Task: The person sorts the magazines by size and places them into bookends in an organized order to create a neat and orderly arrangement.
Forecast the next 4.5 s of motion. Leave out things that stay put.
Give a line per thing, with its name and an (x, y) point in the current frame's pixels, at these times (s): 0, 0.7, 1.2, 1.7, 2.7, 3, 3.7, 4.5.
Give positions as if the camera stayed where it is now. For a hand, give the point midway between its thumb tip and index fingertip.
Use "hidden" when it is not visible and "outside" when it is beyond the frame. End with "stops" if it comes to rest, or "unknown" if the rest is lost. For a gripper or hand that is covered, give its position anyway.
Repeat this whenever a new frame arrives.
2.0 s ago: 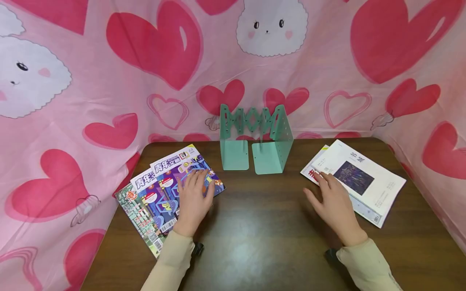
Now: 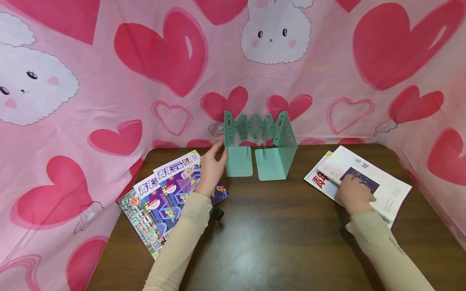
thick white magazine with dark picture on cover: (364, 179) (367, 179) (355, 166) (355, 164) (323, 168) (312, 166) (293, 150) (279, 139)
right hand: (351, 184) (354, 181) (364, 180) (365, 182) (340, 188) (328, 187) (305, 165) (289, 149)

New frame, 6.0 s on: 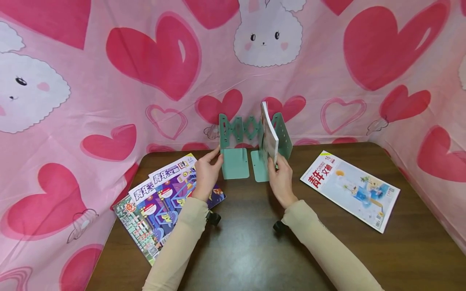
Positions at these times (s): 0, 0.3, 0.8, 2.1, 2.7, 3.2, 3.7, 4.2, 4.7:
white and blue magazine with red title and dark back: (350, 188) (350, 188) (350, 188) (350, 188) (350, 188) (340, 188) (341, 185) (339, 180) (342, 174)
right hand: (270, 156) (269, 156) (272, 158) (321, 186) (336, 198) (336, 200) (339, 200) (349, 197) (358, 186)

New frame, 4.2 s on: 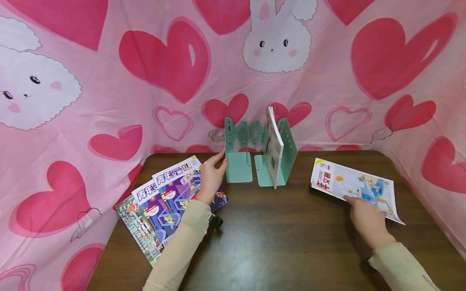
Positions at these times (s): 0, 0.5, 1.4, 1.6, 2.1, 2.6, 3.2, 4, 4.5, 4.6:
white and blue magazine with red title and dark back: (354, 186) (359, 180) (364, 164) (361, 161) (351, 161) (341, 169) (325, 176) (284, 162) (273, 152) (272, 150)
right hand: (353, 204) (363, 193) (382, 184) (380, 185) (370, 192) (359, 202) (344, 211) (303, 188) (288, 173) (286, 170)

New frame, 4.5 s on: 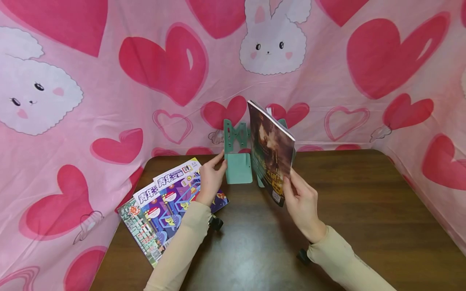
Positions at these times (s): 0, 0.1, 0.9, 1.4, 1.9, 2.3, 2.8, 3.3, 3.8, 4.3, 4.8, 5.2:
white and blue magazine with red title and dark back: (269, 152) (268, 150) (257, 143) (254, 140) (254, 143) (252, 146) stops
left hand: (224, 155) (225, 155) (225, 156) (225, 156) (225, 156) (224, 156) (224, 156) (225, 156) (225, 157) (225, 163) (235, 183) (241, 195)
right hand: (285, 173) (283, 170) (267, 161) (260, 158) (258, 160) (256, 163) (253, 166) (253, 169) (256, 172) (263, 178) (274, 184) (289, 176)

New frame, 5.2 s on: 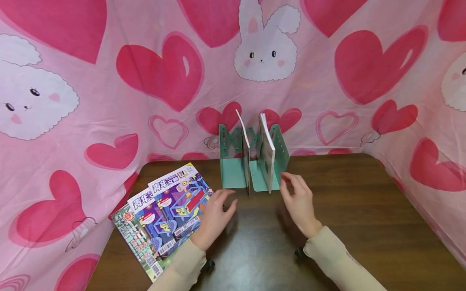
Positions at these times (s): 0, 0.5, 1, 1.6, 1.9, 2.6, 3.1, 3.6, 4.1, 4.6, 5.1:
left hand: (236, 198) (240, 206) (241, 208) (210, 199) (190, 194) (161, 203) (161, 205) (163, 205) (160, 201) (166, 202) (166, 202)
right hand: (282, 179) (292, 154) (288, 152) stops

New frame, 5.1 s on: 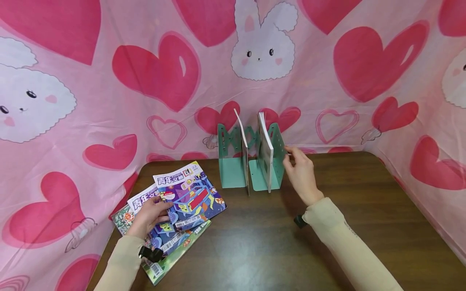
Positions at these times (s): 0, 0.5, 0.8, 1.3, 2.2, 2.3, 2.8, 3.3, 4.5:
purple illustrated magazine: (189, 196) (189, 195) (189, 195) (186, 187) (193, 183) (196, 182) (206, 180) (222, 181) (245, 166)
left hand: (166, 202) (166, 199) (167, 197) (166, 196) (179, 202) (182, 204) (191, 209) (209, 206) (237, 183)

